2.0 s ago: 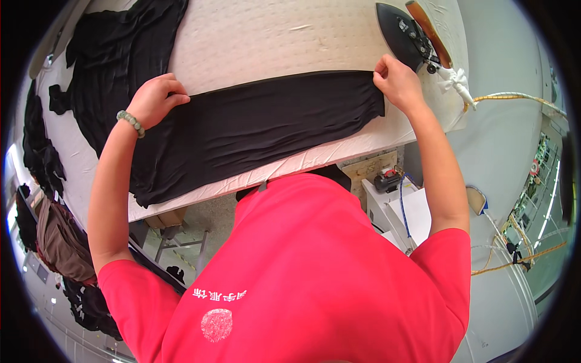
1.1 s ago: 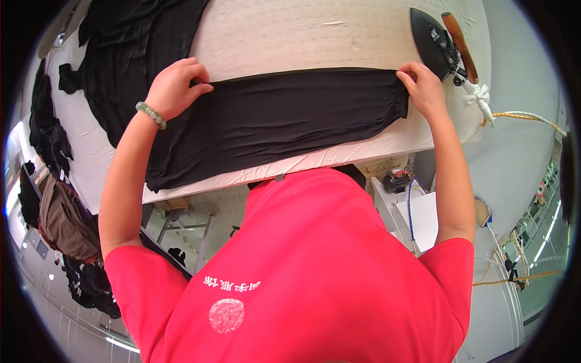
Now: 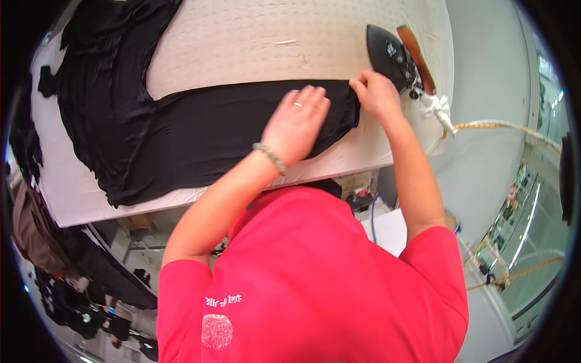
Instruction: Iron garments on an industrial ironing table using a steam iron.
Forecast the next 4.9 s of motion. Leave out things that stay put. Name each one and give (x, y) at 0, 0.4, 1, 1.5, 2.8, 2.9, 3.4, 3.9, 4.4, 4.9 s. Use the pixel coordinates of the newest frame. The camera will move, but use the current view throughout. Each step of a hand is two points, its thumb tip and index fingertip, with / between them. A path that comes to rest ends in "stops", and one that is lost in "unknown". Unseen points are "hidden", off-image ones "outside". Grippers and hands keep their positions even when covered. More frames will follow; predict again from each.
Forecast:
black long-sleeved blouse: (107, 62) (107, 99) (124, 146) (151, 151) (128, 124) (121, 131) (108, 154) (114, 126) (115, 114) (85, 190)
steam iron with wooden handle: (397, 60) (394, 59) (317, 66) (315, 69) (225, 71) (203, 106) (166, 125) (176, 175) (396, 70) (387, 73)
left hand: (312, 118)/(319, 100) (352, 113)/(356, 91) (354, 115)/(358, 96) (154, 92)/(153, 89) (117, 183)/(121, 180) (114, 186)/(120, 185) (103, 203)/(111, 204) (96, 207)/(99, 197) (78, 207)/(80, 195) (74, 310)/(67, 295)
right hand: (351, 82)/(359, 84) (401, 54)/(410, 44) (335, 58)/(316, 39) (330, 66)/(317, 48) (216, 74)/(227, 48) (192, 102)/(200, 75) (156, 132)/(166, 115) (185, 185)/(179, 160) (397, 65)/(408, 65) (349, 127)/(349, 115)

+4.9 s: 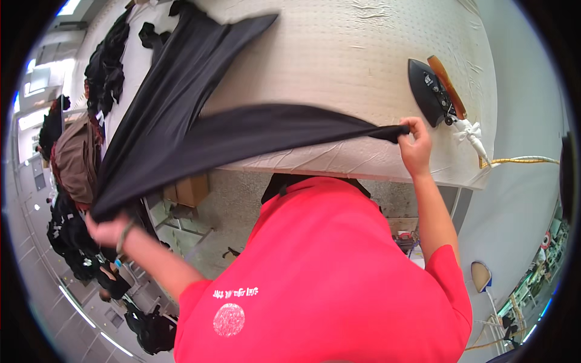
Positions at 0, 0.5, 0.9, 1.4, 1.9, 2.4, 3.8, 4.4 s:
black long-sleeved blouse: (177, 95) (233, 88) (253, 87) (244, 79) (242, 78) (249, 80) (245, 80) (243, 49)
steam iron with wooden handle: (433, 91) (433, 91) (436, 92) (310, 53) (357, 88) (444, 61) stops
left hand: (85, 211)/(88, 197) (215, 29)/(211, 19) (271, 23)/(261, 23) (269, 14)/(258, 21) (268, 7)/(267, 14) (269, 19)/(266, 18) (184, 68)/(181, 64) (86, 152)/(76, 147)
right hand: (401, 132)/(402, 121) (451, 168)/(452, 167) (448, 95)/(460, 92) (320, 47)/(329, 31) (360, 70)/(360, 55) (317, 104)/(319, 94) (361, 52)/(374, 30) (493, 67)/(495, 64)

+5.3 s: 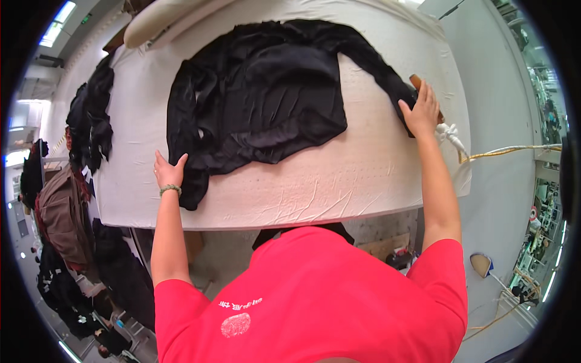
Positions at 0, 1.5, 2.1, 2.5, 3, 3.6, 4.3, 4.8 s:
black long-sleeved blouse: (268, 95) (266, 105) (282, 127) (278, 131) (208, 95) (231, 122) (242, 112) (260, 115)
left hand: (177, 153)/(160, 148) (178, 133)/(172, 130) (160, 209)/(159, 204) (172, 199)/(168, 192) (44, 184)/(42, 166) (42, 166)/(44, 147) (58, 158)/(59, 139) (53, 158)/(55, 145)
right hand: (403, 103)/(423, 83) (375, 153)/(375, 149) (387, 176)/(389, 169) (383, 169)/(384, 158) (509, 126)/(503, 105) (528, 136)/(523, 114) (522, 134)/(513, 111) (520, 144)/(516, 126)

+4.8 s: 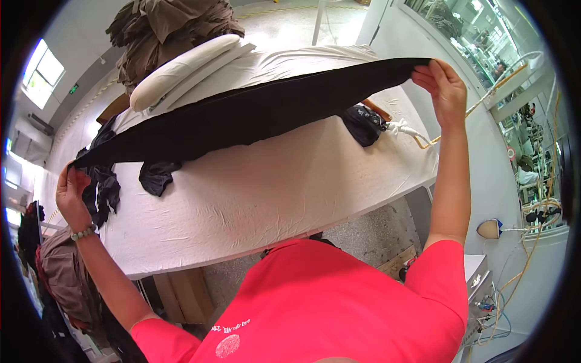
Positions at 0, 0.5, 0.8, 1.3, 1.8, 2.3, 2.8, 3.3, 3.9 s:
black long-sleeved blouse: (254, 113) (232, 144) (249, 147) (243, 97) (264, 129) (263, 129) (267, 134) (276, 153) (279, 156)
left hand: (72, 172)/(75, 163) (73, 225)/(77, 216) (116, 126)/(123, 125) (141, 157)/(149, 158) (175, 206)/(182, 208) (174, 200)/(172, 202) (174, 216)/(169, 216) (204, 232)/(199, 233) (261, 206)/(254, 195)
right hand: (430, 67)/(422, 60) (469, 135)/(461, 130) (363, 64)/(363, 67) (376, 86)/(371, 87) (377, 139)/(376, 143) (379, 132)/(379, 132) (407, 136)/(407, 135) (385, 165)/(385, 163) (323, 184)/(321, 162)

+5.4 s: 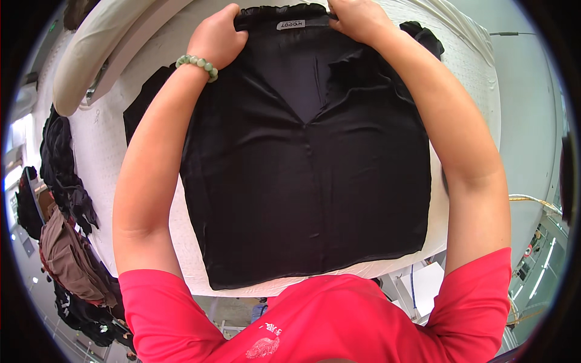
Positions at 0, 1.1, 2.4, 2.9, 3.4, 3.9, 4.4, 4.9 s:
black long-sleeved blouse: (309, 159) (307, 163) (335, 201) (336, 199) (344, 225) (340, 228) (337, 216) (328, 222)
left hand: (241, 30)/(233, 16) (243, 52)/(247, 41) (316, 111)/(322, 90) (330, 244)/(328, 225) (335, 258)/(335, 248) (344, 261)/(342, 254) (355, 257)/(358, 249) (355, 262)/(358, 256)
right hand: (331, 21)/(335, 8) (311, 43)/(310, 19) (314, 266)/(315, 249) (413, 232)/(414, 236) (412, 242)/(420, 236) (372, 258)/(377, 249) (422, 224)/(422, 223) (422, 226)/(428, 221)

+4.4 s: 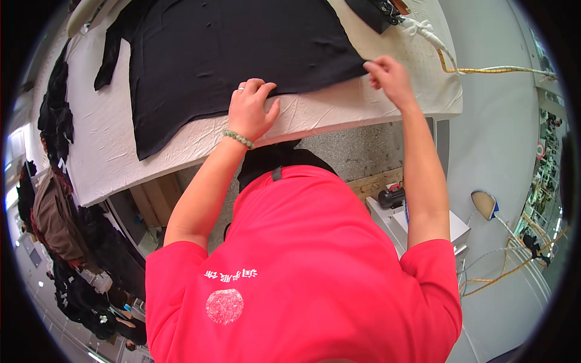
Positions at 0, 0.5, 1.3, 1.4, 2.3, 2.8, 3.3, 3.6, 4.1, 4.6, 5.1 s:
black long-sleeved blouse: (236, 45) (234, 55) (238, 64) (238, 66) (234, 63) (226, 74) (223, 71) (221, 71) (233, 60) stops
left hand: (276, 101)/(273, 86) (278, 108)/(276, 96) (141, 140)/(135, 144) (146, 145)/(143, 149) outside outside outside outside/(203, 1) (206, 42)/(203, 21) (188, 16)/outside outside
right hand: (362, 72)/(367, 77) (363, 72)/(368, 67) (238, 107)/(246, 102) (241, 107)/(249, 104) (257, 124)/(265, 118) (242, 120)/(248, 118) (238, 115)/(235, 124) (241, 116)/(237, 126) (231, 65)/(242, 41) outside (205, 16)/outside

